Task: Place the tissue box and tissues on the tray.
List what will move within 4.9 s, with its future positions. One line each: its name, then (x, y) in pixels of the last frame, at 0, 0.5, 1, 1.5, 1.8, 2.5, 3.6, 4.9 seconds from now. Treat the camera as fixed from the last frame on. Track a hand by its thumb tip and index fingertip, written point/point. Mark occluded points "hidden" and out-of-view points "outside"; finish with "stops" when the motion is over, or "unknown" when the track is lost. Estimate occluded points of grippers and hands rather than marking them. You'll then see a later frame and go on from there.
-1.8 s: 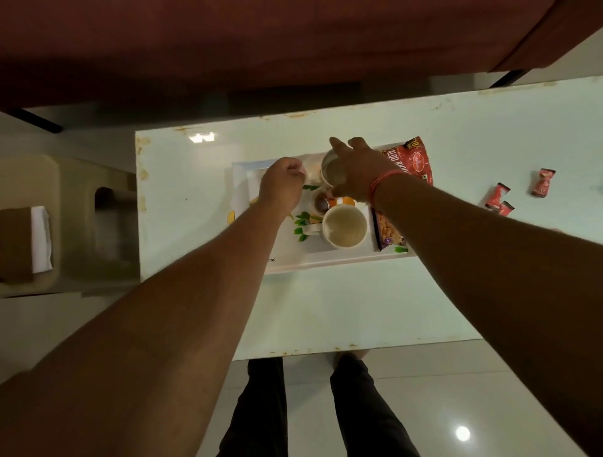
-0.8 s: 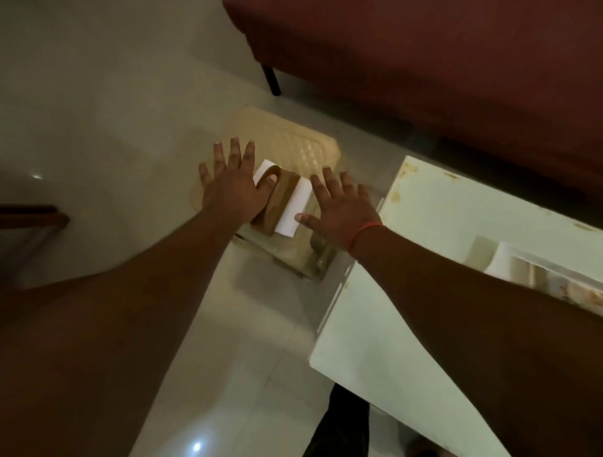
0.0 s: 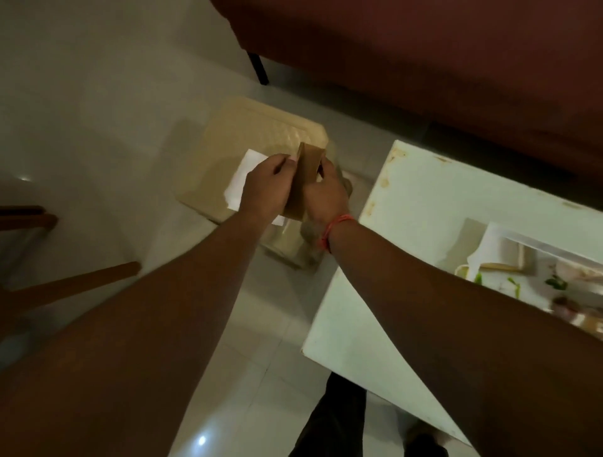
brown wooden tissue holder: (303, 179) (513, 290) (511, 298) (514, 292) (524, 291) stops
stack of white tissues: (247, 183) (247, 183) (247, 183) (247, 183) (247, 183) (247, 183) (322, 197) (542, 327)
left hand: (292, 156)/(300, 162) (540, 276)/(543, 292) (541, 284)/(530, 286) (526, 270)/(512, 269) (432, 245)/(421, 206) (242, 207)/(228, 184) (311, 189)/(309, 183) (506, 310)/(534, 308)
right hand: (308, 180)/(316, 155) (534, 304)/(547, 286) (538, 321)/(543, 283) (542, 312)/(563, 277) (465, 270)/(487, 229) (271, 207)/(276, 169) (342, 193)/(329, 199) (578, 333)/(582, 318)

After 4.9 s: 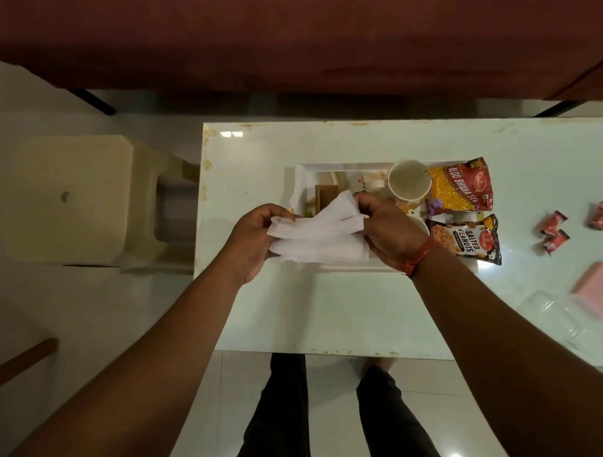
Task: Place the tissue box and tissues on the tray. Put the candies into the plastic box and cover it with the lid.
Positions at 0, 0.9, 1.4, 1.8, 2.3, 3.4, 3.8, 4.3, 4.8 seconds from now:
stack of white tissues: (320, 233) (316, 228) (325, 225) (324, 223) (327, 219) (326, 209) stops
left hand: (286, 232)/(293, 221) (306, 192)/(313, 198) (332, 181)/(335, 178) (329, 179)/(336, 171) (332, 163)/(324, 162) (442, 211)/(424, 167) (495, 222)/(481, 176) (573, 245)/(594, 204) (550, 226)/(552, 215)
right hand: (339, 226)/(337, 213) (341, 244)/(347, 242) (325, 251)/(326, 243) (329, 248)/(334, 251) (345, 250)/(350, 249) (451, 219)/(468, 183) (485, 224)/(505, 190) (597, 255)/outside outside/(602, 221)

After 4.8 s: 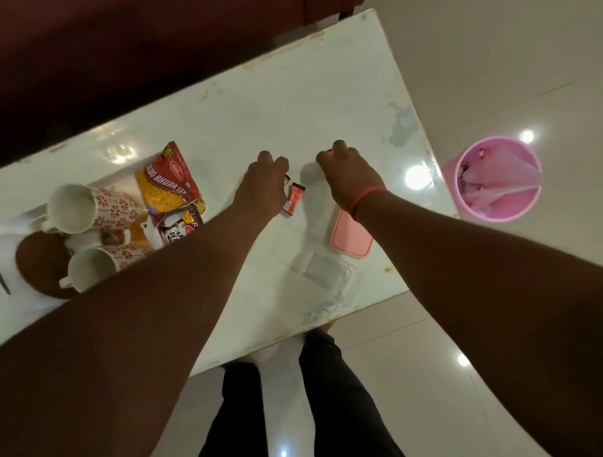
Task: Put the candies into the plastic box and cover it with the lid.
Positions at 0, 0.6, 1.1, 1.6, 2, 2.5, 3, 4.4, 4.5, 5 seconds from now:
red wrapped candy: (285, 180) (319, 267) (313, 272) (313, 272) (313, 272) (313, 272) (313, 272) hidden hidden hidden
red wrapped candy: (294, 198) (294, 198) (294, 198) (304, 199) (313, 233) (326, 285) (326, 285) hidden hidden hidden
red wrapped candy: (330, 153) (332, 270) (334, 280) (342, 281) (342, 281) (342, 281) (342, 281) hidden hidden hidden
pink plastic lid: (351, 235) (351, 235) (351, 235) (351, 235) (353, 225) (351, 228) (324, 231) (331, 273) (331, 273) (320, 256)
left hand: (278, 185)/(281, 171) (323, 273)/(317, 244) (288, 232)/(288, 211) (301, 204)/(301, 184) (338, 282)/(341, 256) (316, 252)/(304, 208) (299, 212)/(308, 214) (305, 259)/(308, 247) (305, 258)/(308, 248) (297, 231)/(302, 227)
right hand: (349, 174)/(328, 158) (334, 289)/(331, 275) (330, 281)/(325, 269) (346, 216)/(340, 208) (370, 228)/(372, 213) (354, 233)/(367, 204) (339, 247)/(325, 244) (362, 282)/(366, 262) (362, 281)/(364, 262) (341, 271)/(342, 263)

